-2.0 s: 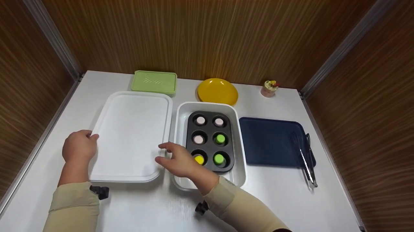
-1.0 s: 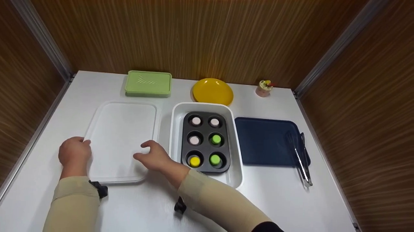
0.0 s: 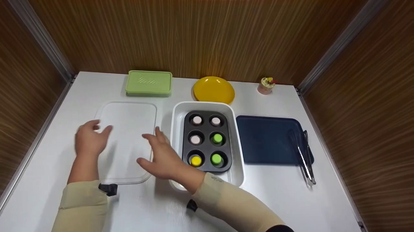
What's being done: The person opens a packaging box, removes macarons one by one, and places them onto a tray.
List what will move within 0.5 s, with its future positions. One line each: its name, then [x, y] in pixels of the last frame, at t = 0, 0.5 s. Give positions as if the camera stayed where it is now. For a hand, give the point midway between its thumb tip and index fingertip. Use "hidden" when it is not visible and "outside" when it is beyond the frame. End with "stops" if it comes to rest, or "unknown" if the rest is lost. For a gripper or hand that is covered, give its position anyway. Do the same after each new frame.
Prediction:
left hand: [108, 121] [165, 134]
right hand: [145, 145] [189, 134]

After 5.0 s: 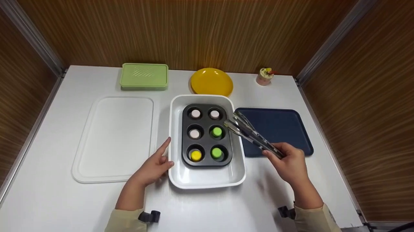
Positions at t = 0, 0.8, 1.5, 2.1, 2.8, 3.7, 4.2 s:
metal tongs: [255, 138] [235, 149] [224, 157] [220, 158] [217, 156] [219, 155] [230, 148]
yellow macaron: [195, 155] [195, 155] [195, 155] [195, 155] [196, 153] [197, 150] [206, 141]
right hand: [270, 149] [252, 158] [241, 162] [236, 162] [233, 161] [236, 159] [246, 153]

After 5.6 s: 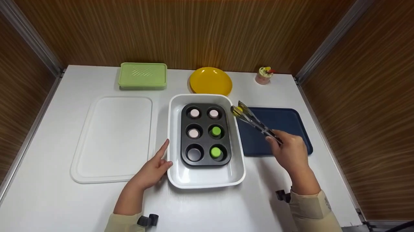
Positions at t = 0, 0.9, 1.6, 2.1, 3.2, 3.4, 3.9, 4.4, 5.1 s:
metal tongs: [257, 124] [262, 122] [259, 122] [258, 122] [259, 121] [259, 120] [252, 119] [241, 121] [224, 128]
yellow macaron: [238, 111] [247, 109] [244, 112] stops
right hand: [272, 134] [273, 129] [269, 130] [267, 130] [270, 129] [269, 128] [263, 127] [253, 130] [239, 136]

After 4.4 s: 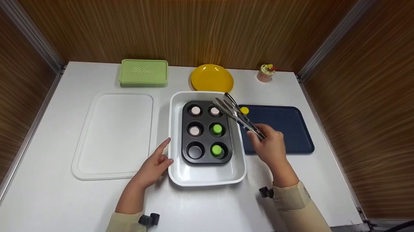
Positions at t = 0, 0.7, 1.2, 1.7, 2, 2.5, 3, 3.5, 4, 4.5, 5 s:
metal tongs: [242, 119] [225, 126] [219, 131] [215, 136] [214, 136] [213, 135] [212, 135] [213, 135] [215, 132] [228, 124] [251, 115]
pink macaron: [194, 131] [194, 131] [194, 131] [194, 131] [194, 131] [195, 130] [195, 130] [194, 129] [196, 124] [210, 112] [234, 102]
right hand: [254, 128] [240, 134] [234, 138] [230, 142] [228, 143] [226, 142] [225, 144] [225, 142] [228, 138] [241, 132] [263, 124]

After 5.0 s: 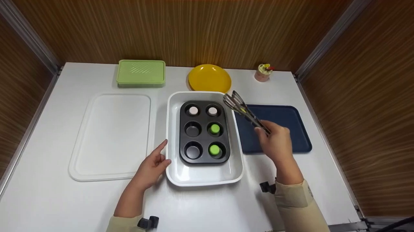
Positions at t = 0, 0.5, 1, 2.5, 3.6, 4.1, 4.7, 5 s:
metal tongs: [248, 114] [261, 115] [270, 115] [277, 118] [275, 115] [254, 112] [231, 109] [219, 108]
pink macaron: [232, 101] [245, 101] [257, 102] [265, 109] stops
right hand: [261, 124] [272, 123] [280, 122] [289, 126] [285, 123] [266, 121] [246, 119] [236, 116]

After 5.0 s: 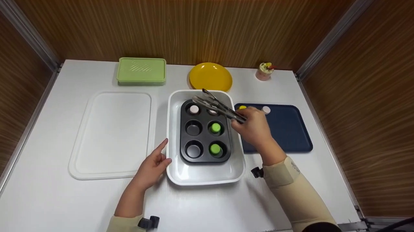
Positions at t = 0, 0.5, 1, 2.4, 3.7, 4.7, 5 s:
metal tongs: [221, 107] [212, 108] [210, 110] [212, 110] [262, 104] [302, 111] [305, 116]
pink macaron: [194, 109] [194, 109] [194, 109] [195, 106] [241, 94] [287, 100] [291, 107]
right hand: [238, 116] [228, 115] [226, 115] [227, 116] [276, 110] [317, 118] [318, 122]

